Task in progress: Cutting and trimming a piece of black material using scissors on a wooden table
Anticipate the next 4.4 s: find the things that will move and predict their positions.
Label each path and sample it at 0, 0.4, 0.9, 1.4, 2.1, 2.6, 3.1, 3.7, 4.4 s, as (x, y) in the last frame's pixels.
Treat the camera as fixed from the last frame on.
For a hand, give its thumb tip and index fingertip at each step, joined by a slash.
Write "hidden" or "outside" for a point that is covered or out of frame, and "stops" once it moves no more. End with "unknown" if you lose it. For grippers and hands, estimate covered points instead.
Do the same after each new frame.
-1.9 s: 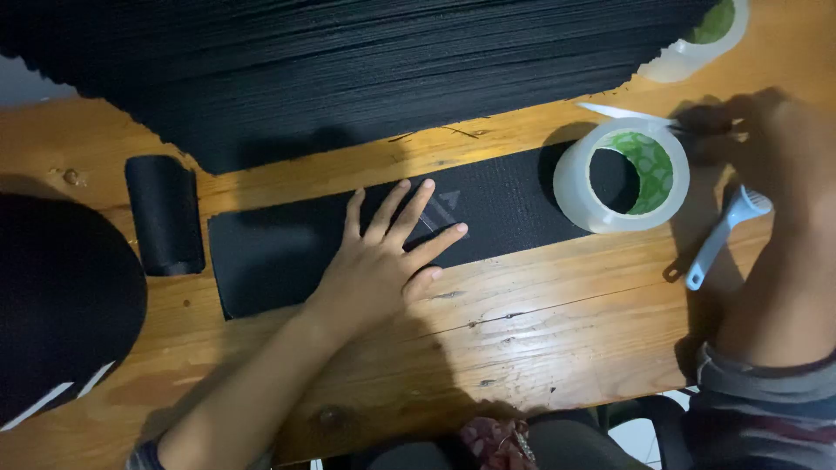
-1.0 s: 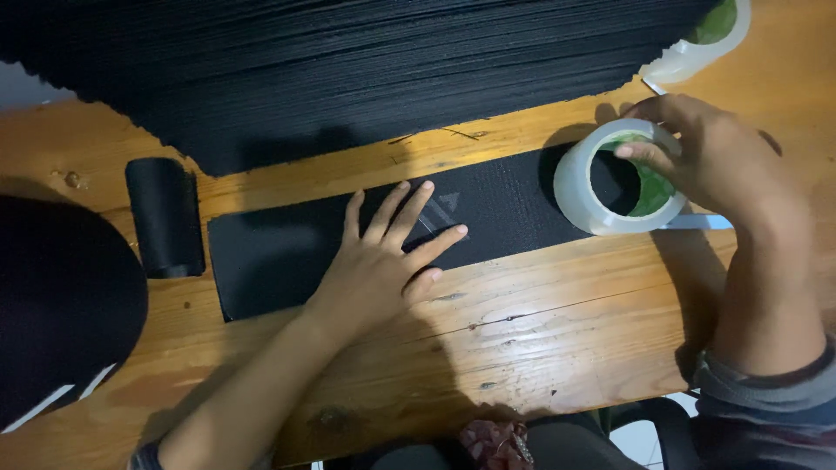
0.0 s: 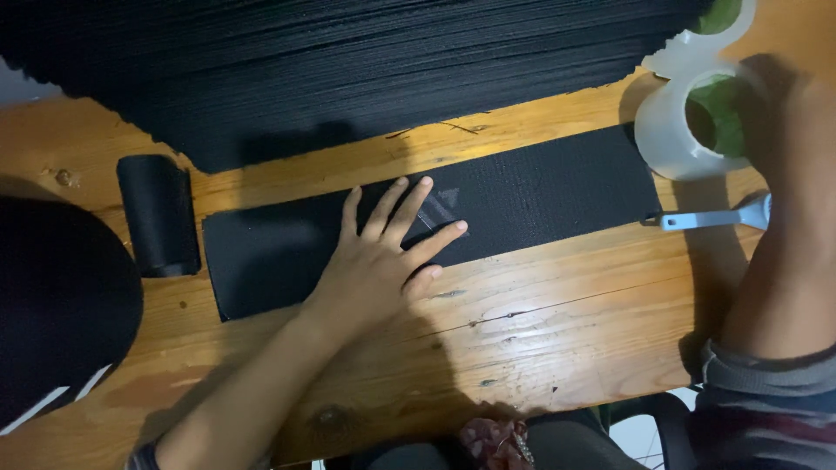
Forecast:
black fabric strip with logo: (431, 219) (445, 217) (445, 215) (438, 215) (440, 209) (453, 201) (446, 156) (460, 151) (462, 143)
clear tape roll with green core: (700, 121) (728, 115) (716, 112) stops
light blue plastic brush: (718, 218) (713, 243) (721, 249) stops
left hand: (434, 272)/(462, 229) (437, 273)/(463, 228) (438, 271)/(463, 229) (426, 261)/(453, 218) (408, 236)/(424, 188) (321, 221)/(302, 165) (252, 211)/(216, 212) (231, 204)/(201, 208) (215, 200)/(195, 213)
right hand: (744, 93)/(750, 86) (745, 80)/(723, 65) (642, 149)/(646, 96) (624, 165)/(643, 87) (629, 147)/(652, 152) (651, 128)/(663, 107) (683, 107)/(700, 70) (693, 113)/(704, 96) (689, 112)/(687, 81)

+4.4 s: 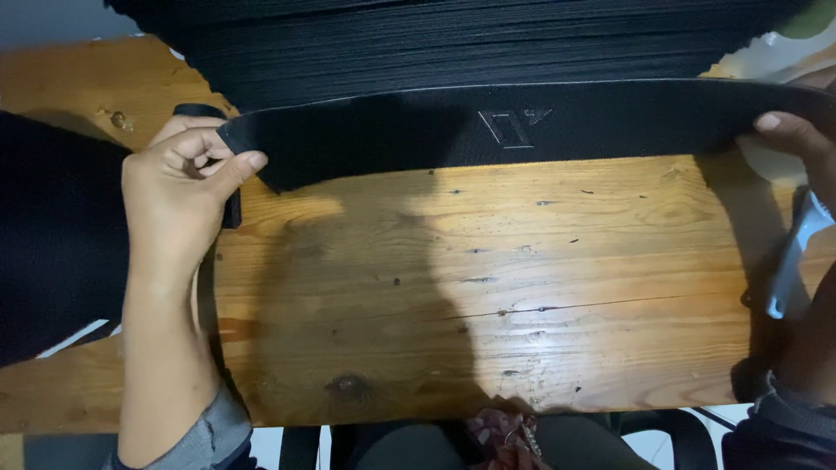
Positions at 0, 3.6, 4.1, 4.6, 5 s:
black fabric strip with logo: (513, 125) (513, 122) (515, 130) (500, 135) (463, 137)
left hand: (261, 155)/(242, 165) (245, 136)/(239, 136) (242, 141)/(240, 136) (228, 136)/(216, 167) (191, 122)/(190, 150)

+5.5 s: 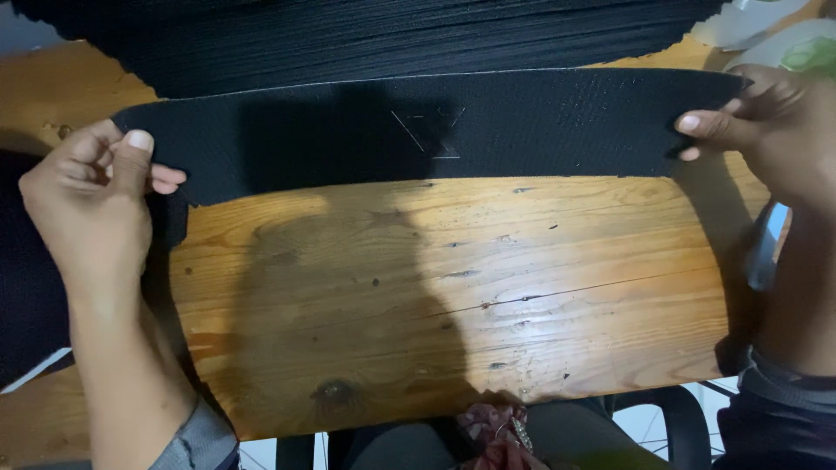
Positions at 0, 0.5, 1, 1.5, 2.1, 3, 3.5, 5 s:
black fabric strip with logo: (431, 128) (432, 127) (442, 124) (467, 124) (470, 129) (433, 137) stops
left hand: (141, 130)/(136, 176) (145, 128)/(142, 168) (154, 134)/(151, 152) (182, 145)/(174, 174) (183, 145)/(179, 173) (152, 136)/(141, 172) (152, 136)/(136, 176) (146, 130)/(137, 170)
right hand: (684, 121)/(735, 116) (682, 122)/(705, 121) (698, 109)/(709, 120) (719, 101)/(720, 93) (731, 94)/(728, 98) (680, 107)/(698, 129) (681, 110)/(704, 133) (689, 115)/(719, 129)

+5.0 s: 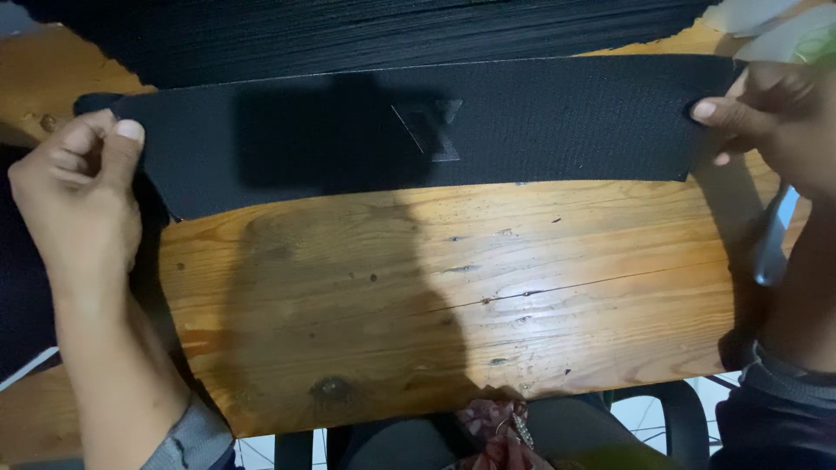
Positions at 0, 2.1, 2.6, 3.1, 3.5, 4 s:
black fabric strip with logo: (428, 127) (452, 114) (458, 115) (451, 120) (408, 128) (411, 134)
left hand: (130, 120)/(121, 161) (177, 188)/(188, 111) (195, 199)/(185, 125) (167, 193)/(179, 143) (127, 186)/(140, 120) (131, 182)/(141, 115)

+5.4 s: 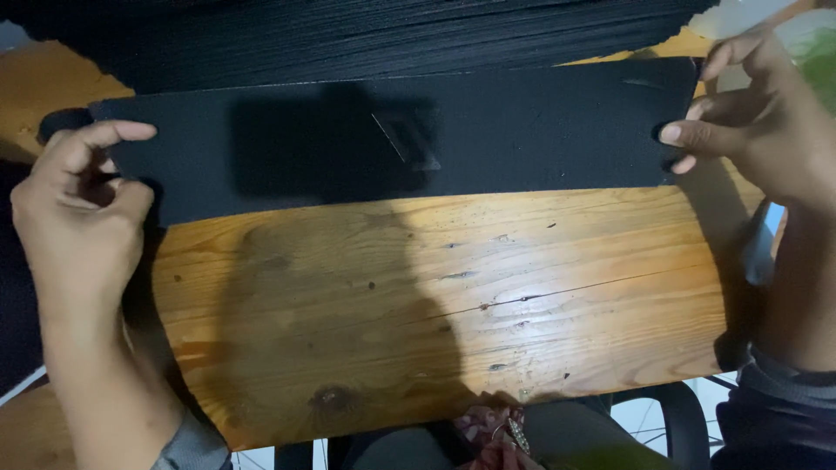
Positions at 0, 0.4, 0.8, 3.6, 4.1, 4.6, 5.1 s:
black fabric strip with logo: (405, 137) (406, 136) (405, 136) (448, 117) (452, 116) (451, 131) (444, 180)
small roll of black material: (68, 124) (68, 124) (68, 124) (68, 124) (68, 124) (68, 124) (130, 167)
left hand: (127, 191)/(145, 130) (130, 192)/(149, 129) (130, 193)/(150, 131) (171, 163)/(177, 133) (193, 187)/(186, 134) (187, 204)/(186, 151) (204, 264)/(210, 214)
right hand: (666, 131)/(715, 80) (666, 126)/(674, 145) (666, 155)/(647, 113) unknown

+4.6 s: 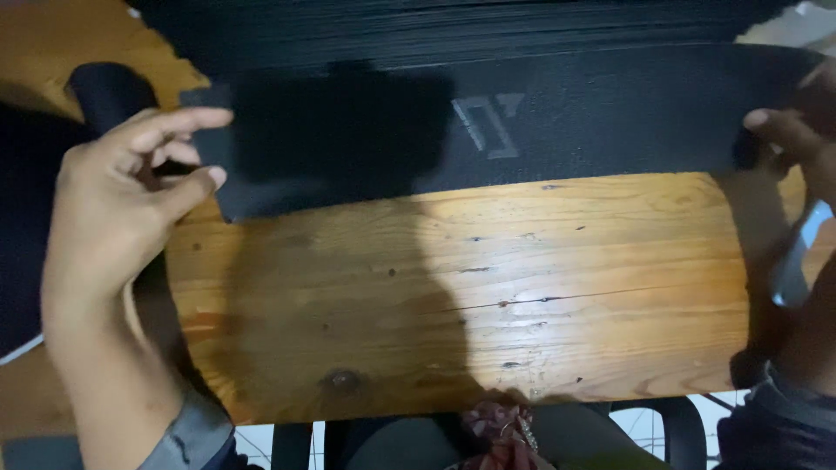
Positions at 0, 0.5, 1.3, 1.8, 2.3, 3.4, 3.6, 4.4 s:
black fabric strip with logo: (489, 124) (479, 173) (471, 170) (473, 171) (469, 179) (469, 181) (471, 176) (495, 149)
small roll of black material: (115, 99) (165, 131) (149, 127) stops
left hand: (220, 173)/(224, 119) (231, 236)/(241, 186) (223, 219)/(234, 171) (225, 218)/(234, 171) (222, 218)/(234, 173) (224, 219)/(234, 172) (224, 217)/(235, 171) (242, 194)/(217, 150)
right hand: (748, 112)/(773, 87) (721, 140)/(747, 139) (715, 158)/(709, 76) (717, 157)/(720, 78) (717, 169)/(705, 105) (721, 163)/(712, 103) (729, 149)/(725, 83) (749, 110)/(775, 95)

